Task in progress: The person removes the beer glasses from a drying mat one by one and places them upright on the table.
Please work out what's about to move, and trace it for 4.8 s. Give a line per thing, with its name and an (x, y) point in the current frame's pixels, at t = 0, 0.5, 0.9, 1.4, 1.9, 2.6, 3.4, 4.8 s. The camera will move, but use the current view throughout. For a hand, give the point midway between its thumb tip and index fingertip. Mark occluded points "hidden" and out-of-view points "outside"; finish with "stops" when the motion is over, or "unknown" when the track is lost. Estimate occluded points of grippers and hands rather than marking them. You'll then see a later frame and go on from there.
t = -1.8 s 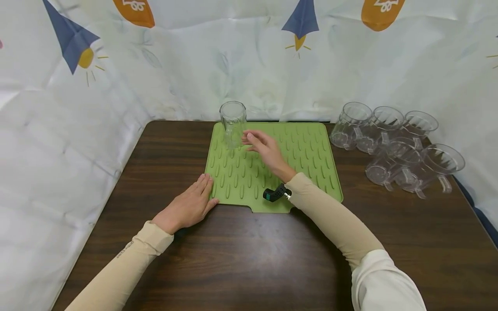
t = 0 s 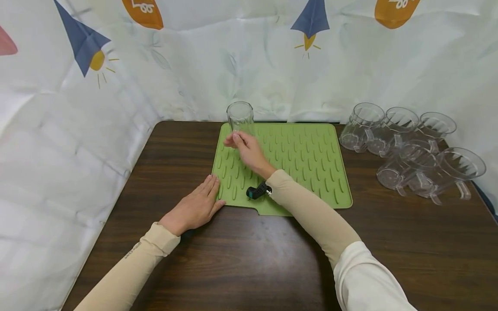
clear beer glass with handle: (242, 124) (241, 125) (241, 125) (241, 125) (241, 125) (243, 123) (247, 129) (268, 144)
right hand: (220, 137) (221, 140) (223, 141) (224, 141) (222, 140) (226, 138) (232, 143) (260, 166)

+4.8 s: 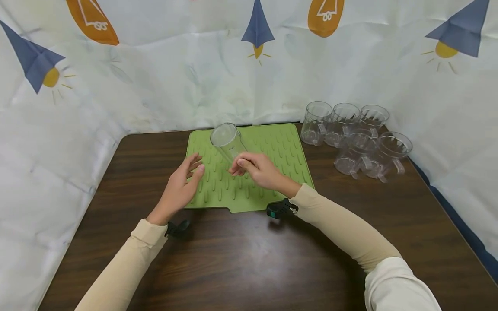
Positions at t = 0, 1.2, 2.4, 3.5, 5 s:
clear beer glass with handle: (230, 145) (250, 162) (260, 165) (261, 160) (256, 152)
left hand: (192, 159) (219, 155) (240, 169) (239, 164) (234, 158)
right hand: (225, 167) (249, 191) (255, 196) (256, 191) (286, 155)

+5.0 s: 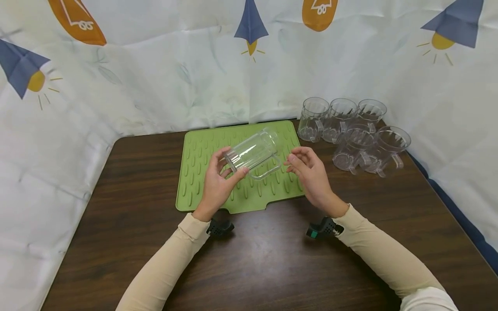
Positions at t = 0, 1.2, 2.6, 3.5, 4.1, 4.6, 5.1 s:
clear beer glass with handle: (253, 152) (258, 151) (259, 145) (266, 138) (277, 130) (286, 125) (296, 123)
left hand: (230, 158) (235, 157) (235, 153) (235, 157) (220, 166) (204, 174) (196, 184)
right hand: (284, 154) (270, 164) (273, 159) (283, 153) (294, 145) (299, 140) (307, 142)

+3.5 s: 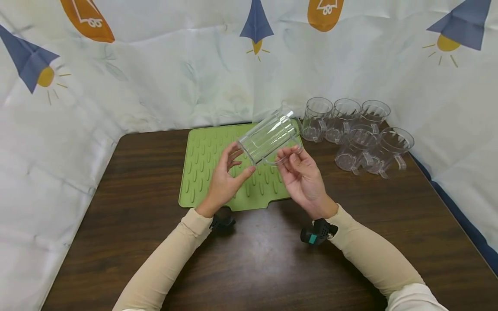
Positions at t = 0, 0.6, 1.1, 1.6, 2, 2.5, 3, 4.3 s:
clear beer glass with handle: (269, 136) (280, 128) (289, 124) (300, 123) (309, 125) (318, 131) (322, 138) (327, 147)
left hand: (238, 154) (223, 164) (207, 171) (199, 181) (196, 185) (194, 188) unknown
right hand: (286, 152) (298, 143) (302, 139) (310, 141) (315, 146) (320, 153) (321, 160) (327, 169)

